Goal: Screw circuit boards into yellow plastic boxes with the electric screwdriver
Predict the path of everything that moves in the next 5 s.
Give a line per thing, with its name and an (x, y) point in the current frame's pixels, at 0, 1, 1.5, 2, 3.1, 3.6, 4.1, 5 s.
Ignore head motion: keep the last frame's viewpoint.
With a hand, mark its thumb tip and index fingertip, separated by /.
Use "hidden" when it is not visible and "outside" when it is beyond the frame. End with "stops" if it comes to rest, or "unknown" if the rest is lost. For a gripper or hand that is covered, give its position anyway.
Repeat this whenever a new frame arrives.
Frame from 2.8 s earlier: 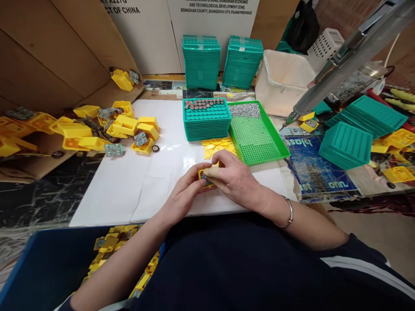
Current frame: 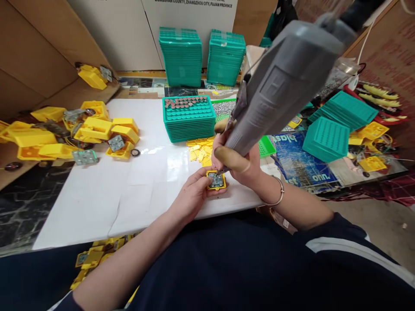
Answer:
yellow plastic box: (216, 181) (183, 183) (177, 179) (183, 179) (176, 177) (185, 182) (181, 189) (184, 187)
left hand: (216, 178)/(219, 170) (178, 176)/(188, 172) (184, 187)/(175, 168) (194, 188)/(185, 168) (186, 184)/(177, 166) (189, 185)/(188, 173) (181, 182)/(184, 178) (187, 180)/(191, 176)

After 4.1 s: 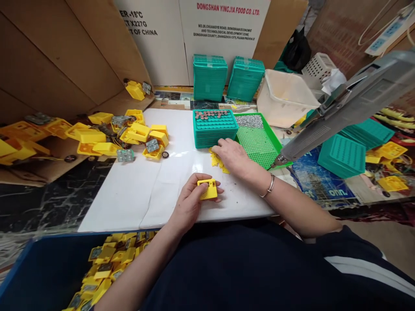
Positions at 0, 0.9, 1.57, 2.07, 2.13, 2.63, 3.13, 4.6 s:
grey electric screwdriver: (347, 105) (347, 105) (347, 105) (347, 105) (347, 105) (317, 98) (313, 105) (358, 124)
yellow plastic box: (207, 189) (210, 188) (220, 186) (221, 192) (226, 192) (232, 188) (233, 187) (226, 193)
yellow battery cover: hidden hidden (224, 174) (221, 187) (226, 187) (232, 183) (233, 182) (226, 187)
left hand: (209, 183)/(210, 180) (214, 182)/(216, 179) (221, 192)/(223, 180) (228, 187)/(228, 185) (236, 189)/(232, 187) (242, 183)/(237, 182) (242, 181)/(237, 180) (233, 191)/(231, 188)
right hand: (217, 153)/(215, 155) (224, 185)/(222, 188) (219, 184)/(217, 177) unknown

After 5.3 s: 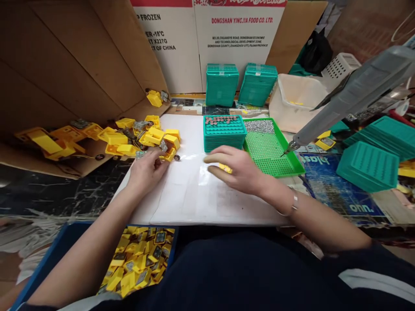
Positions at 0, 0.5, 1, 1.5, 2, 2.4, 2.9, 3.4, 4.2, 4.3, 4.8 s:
yellow plastic box: (167, 155) (167, 155) (172, 162) (195, 207) (212, 201) (212, 200) (213, 198) (221, 197) (214, 186) (213, 187) (215, 194)
small circuit board with wired speaker: (163, 148) (165, 150) (194, 163) (210, 189) (215, 181) (215, 181) (212, 178) (228, 188) (225, 173) (225, 174) (226, 181)
left hand: (168, 162)/(167, 157) (150, 153)/(157, 139) (171, 155)/(172, 153) (197, 216)/(202, 192) (214, 211)/(214, 197) (214, 209)/(214, 193) (217, 207)/(215, 191) (230, 211)/(228, 191) (226, 191)/(217, 178) (225, 192)/(217, 178) (223, 201)/(219, 185)
right hand: (210, 168)/(204, 164) (173, 160)/(166, 156) (201, 159)/(198, 154) (231, 197)/(231, 191) (235, 191)/(231, 191) (227, 192)/(232, 190) (230, 192)/(229, 189) (228, 206)/(228, 202) (238, 181)/(230, 176) (241, 174)/(234, 164) (236, 176)/(229, 165)

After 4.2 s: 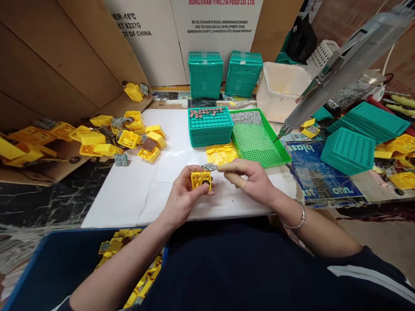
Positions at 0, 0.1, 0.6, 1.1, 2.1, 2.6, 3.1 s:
yellow plastic box: (201, 181) (200, 181) (202, 189) (203, 182) (207, 188) (213, 185) (213, 183)
small circuit board with wired speaker: (209, 167) (209, 168) (212, 175) (214, 185) (205, 189) (212, 185) (213, 182)
left hand: (212, 185)/(203, 172) (211, 186)/(203, 173) (210, 195)/(205, 179) (208, 181)/(204, 174) (207, 186)/(213, 175) (210, 186)/(215, 172) (213, 184)/(218, 172)
right hand: (224, 173)/(216, 170) (227, 167)/(220, 157) (222, 169)/(215, 158) (219, 190)/(215, 179) (211, 189)/(204, 186) (210, 183)/(207, 184) (331, 129)/(342, 105)

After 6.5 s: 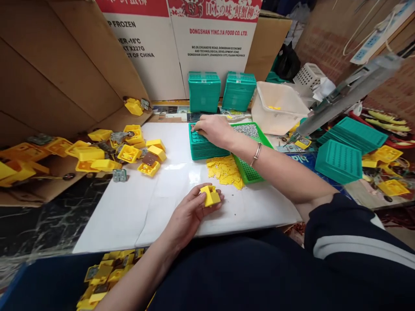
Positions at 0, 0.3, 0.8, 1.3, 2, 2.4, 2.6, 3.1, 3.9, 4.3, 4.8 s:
yellow plastic box: (210, 196) (204, 199) (207, 194) (208, 192) (204, 192) (204, 193) (210, 195) (199, 201) (205, 199) (213, 198) (219, 197)
left hand: (209, 191)/(211, 186) (207, 202)/(204, 189) (217, 201)/(208, 183) (210, 192)/(207, 182) (210, 197)/(204, 183) (211, 199)/(205, 185) (216, 201)/(213, 187) (200, 194)/(203, 190) (206, 193)/(207, 187) (215, 193)/(216, 186) (220, 200)/(222, 190)
right hand: (199, 129)/(195, 133) (198, 126)/(195, 130) (208, 189)/(207, 188) (213, 170)/(214, 169) (204, 170)/(206, 172) (206, 191)/(208, 191) (205, 198)/(214, 185) (212, 171)/(215, 172) (218, 193)/(214, 193) (224, 191)/(217, 191) (219, 195)/(216, 185)

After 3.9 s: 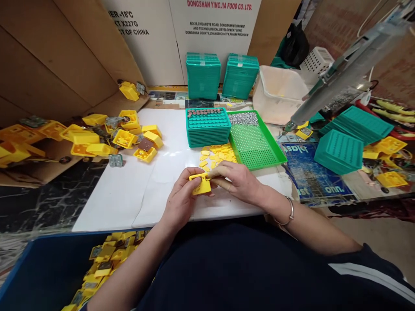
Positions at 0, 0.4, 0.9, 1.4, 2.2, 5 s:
grey electric screwdriver: (344, 73) (344, 73) (344, 73) (344, 73) (309, 100) hidden
yellow plastic box: (200, 184) (208, 183) (214, 182) (214, 185) (222, 186) hidden
yellow plastic box: (145, 155) (145, 155) (145, 155) (145, 155) (145, 155) (168, 187)
yellow battery cover: hidden hidden (217, 172) (214, 180) (222, 181) hidden
left hand: (201, 177)/(203, 173) (210, 178)/(211, 172) (215, 185)/(218, 177) (212, 173)/(218, 174) (232, 179)/(225, 179) (167, 198)/(171, 196)
right hand: (213, 179)/(210, 179) (219, 177)/(212, 176) (214, 181)/(212, 171) (337, 145)/(339, 124) (275, 115)/(275, 117) unknown

